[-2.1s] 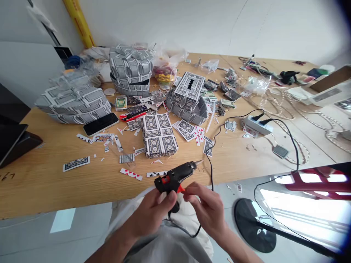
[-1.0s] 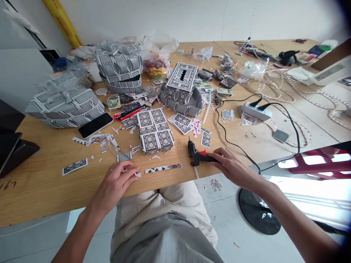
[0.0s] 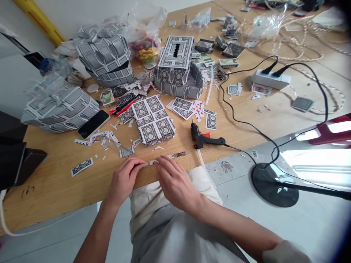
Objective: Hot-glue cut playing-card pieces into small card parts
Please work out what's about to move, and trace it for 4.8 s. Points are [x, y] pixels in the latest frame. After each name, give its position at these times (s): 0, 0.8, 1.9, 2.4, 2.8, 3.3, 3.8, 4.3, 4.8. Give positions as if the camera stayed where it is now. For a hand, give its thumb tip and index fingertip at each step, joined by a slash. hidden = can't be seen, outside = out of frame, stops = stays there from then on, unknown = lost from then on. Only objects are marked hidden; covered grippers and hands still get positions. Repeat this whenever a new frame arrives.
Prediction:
long playing-card strip: [171, 156] [170, 155] [170, 156] [171, 155] [170, 155] [170, 155] [161, 157] stops
short card strip with red hearts: [143, 165] [149, 162] [149, 162] [151, 162] [152, 161] [152, 162] [139, 165] stops
left hand: [142, 165]/[144, 165] [146, 163]/[151, 162] [145, 164]/[153, 164] [145, 171]/[154, 164] [144, 172]/[154, 164] [151, 174]/[153, 162] [139, 166]/[138, 162] [139, 167]/[141, 164] [139, 167]/[141, 164]
right hand: [159, 175]/[150, 165] [159, 172]/[152, 164] [159, 172]/[152, 164] [159, 172]/[152, 164] [159, 172]/[152, 163] [159, 174]/[151, 164] [208, 113]/[206, 113] [199, 116]/[203, 116] [203, 117]/[203, 115]

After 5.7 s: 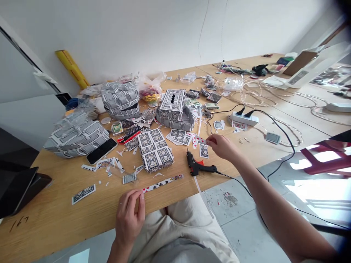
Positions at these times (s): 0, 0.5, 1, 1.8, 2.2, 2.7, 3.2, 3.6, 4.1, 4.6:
short card strip with red diamonds: [197, 139] [158, 198] [158, 200] [170, 211] [168, 208] [168, 209] [164, 207] [166, 209] [153, 206] [83, 223]
left hand: [141, 195]/[144, 193] [162, 202]/[164, 204] [160, 196]/[162, 205] [177, 210]/[169, 223] [171, 206]/[172, 212] [171, 209]/[171, 214] [165, 204]/[165, 212] [170, 209]/[170, 213] [157, 205]/[157, 212] [96, 216]/[82, 218]
right hand: [208, 141]/[207, 144] [168, 201]/[169, 207] [226, 195]/[222, 196] [179, 204]/[173, 208] [180, 206]/[173, 207] [181, 207]/[174, 209] [182, 202]/[176, 208] [182, 202]/[176, 208] [185, 207]/[182, 206] [205, 171]/[202, 162]

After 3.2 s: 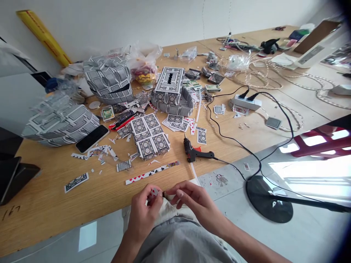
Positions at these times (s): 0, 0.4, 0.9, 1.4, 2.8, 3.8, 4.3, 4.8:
black hot glue gun: [193, 152] [193, 152] [193, 152] [193, 152] [102, 206] [110, 203] [110, 203] [111, 206]
long playing-card strip: [154, 172] [154, 172] [154, 172] [154, 172] [154, 172] [159, 167] stops
short card strip with red diamonds: [160, 194] [161, 196] [148, 192] [77, 210] [116, 180] stops
left hand: [161, 191]/[161, 197] [165, 195]/[165, 198] [152, 192]/[152, 198] [89, 204]/[75, 206] unknown
right hand: [178, 189]/[171, 194] [178, 190]/[172, 194] [180, 194]/[177, 193] [202, 158]/[199, 148] [121, 218]/[114, 200] [139, 191]/[135, 181] stops

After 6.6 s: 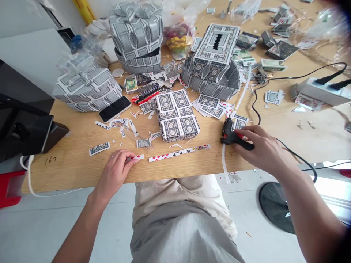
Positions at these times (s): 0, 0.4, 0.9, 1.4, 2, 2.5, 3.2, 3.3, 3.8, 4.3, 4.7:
long playing-card strip: [180, 153] [180, 153] [178, 153] [178, 153] [179, 153] [179, 152] [178, 153] [179, 152] [179, 153] [169, 157] [169, 157]
short card strip with red diamonds: [135, 158] [145, 160] [146, 161] [146, 161] [145, 160] [148, 161] [147, 162] [146, 162] [143, 165] [140, 168] [140, 168]
left hand: [136, 160]/[135, 158] [142, 163]/[146, 159] [143, 163]/[147, 159] [142, 164]/[148, 160] [143, 165]/[150, 162] [145, 166]/[151, 162] [147, 167]/[153, 162] [147, 167]/[152, 163] [146, 155]/[151, 153] [151, 135]/[151, 135] [149, 136]/[149, 135]
right hand: [235, 142]/[234, 133] [195, 170]/[186, 164] [158, 171]/[149, 163] [157, 172]/[149, 162] [156, 173]/[149, 162] [157, 171]/[150, 164] [156, 170]/[151, 165] [156, 170]/[151, 165] [157, 171]/[151, 166] [170, 150]/[168, 133] [172, 154]/[166, 141]

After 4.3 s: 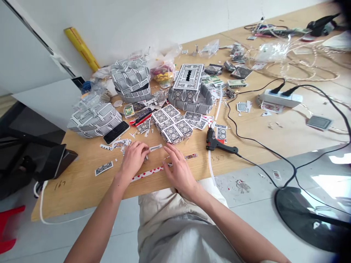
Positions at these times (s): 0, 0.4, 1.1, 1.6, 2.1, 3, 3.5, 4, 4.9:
black hot glue gun: [214, 142] [214, 142] [214, 142] [214, 142] [214, 142] [214, 142] [216, 140] [209, 154] [191, 191]
short white card strip with red lettering: [155, 148] [155, 150] [154, 151] [158, 162] [171, 174] [160, 178] [132, 175] [138, 180] [150, 185]
left hand: [148, 151]/[149, 150] [147, 152]/[147, 151] [145, 149]/[149, 150] [149, 160]/[152, 161] [137, 150]/[139, 144] [157, 176]/[160, 180] [134, 174]/[134, 176] [139, 178]/[140, 183] [152, 183]/[152, 192]
right hand: [164, 162]/[161, 147] [167, 165]/[160, 154] [167, 165]/[161, 156] [163, 175]/[161, 164] [184, 174]/[182, 178] [194, 177]/[191, 178] [219, 148]/[215, 134] unknown

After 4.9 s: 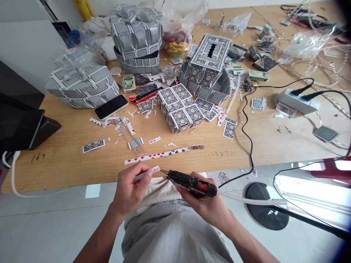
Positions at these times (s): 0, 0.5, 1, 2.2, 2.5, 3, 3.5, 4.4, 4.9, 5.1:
black hot glue gun: [193, 184] [193, 183] [203, 171] [221, 139] stops
long playing-card strip: [165, 154] [165, 154] [165, 154] [165, 154] [165, 154] [160, 155] [152, 155] [129, 166] [129, 168] [129, 170]
short card strip with red diamonds: [133, 160] [133, 160] [133, 160] [133, 160] [133, 160] [135, 161] [127, 150] [100, 168] [100, 171] [100, 175]
short white card strip with red lettering: [149, 172] [150, 173] [139, 171] [150, 166] [188, 177] [232, 172] [210, 161] [173, 162] stops
left hand: [150, 170]/[149, 179] [152, 170]/[150, 180] [139, 166]/[140, 176] [151, 166]/[148, 166] [187, 174]/[182, 180] [202, 155]/[201, 147] [187, 164]/[191, 161] [165, 164]/[169, 161] stops
right hand: [178, 186]/[187, 193] [178, 186]/[187, 192] [190, 174]/[198, 180] [227, 146]/[223, 135] [215, 173]/[214, 163] [235, 167]/[227, 167] [215, 160]/[206, 160] [179, 164]/[171, 164] stops

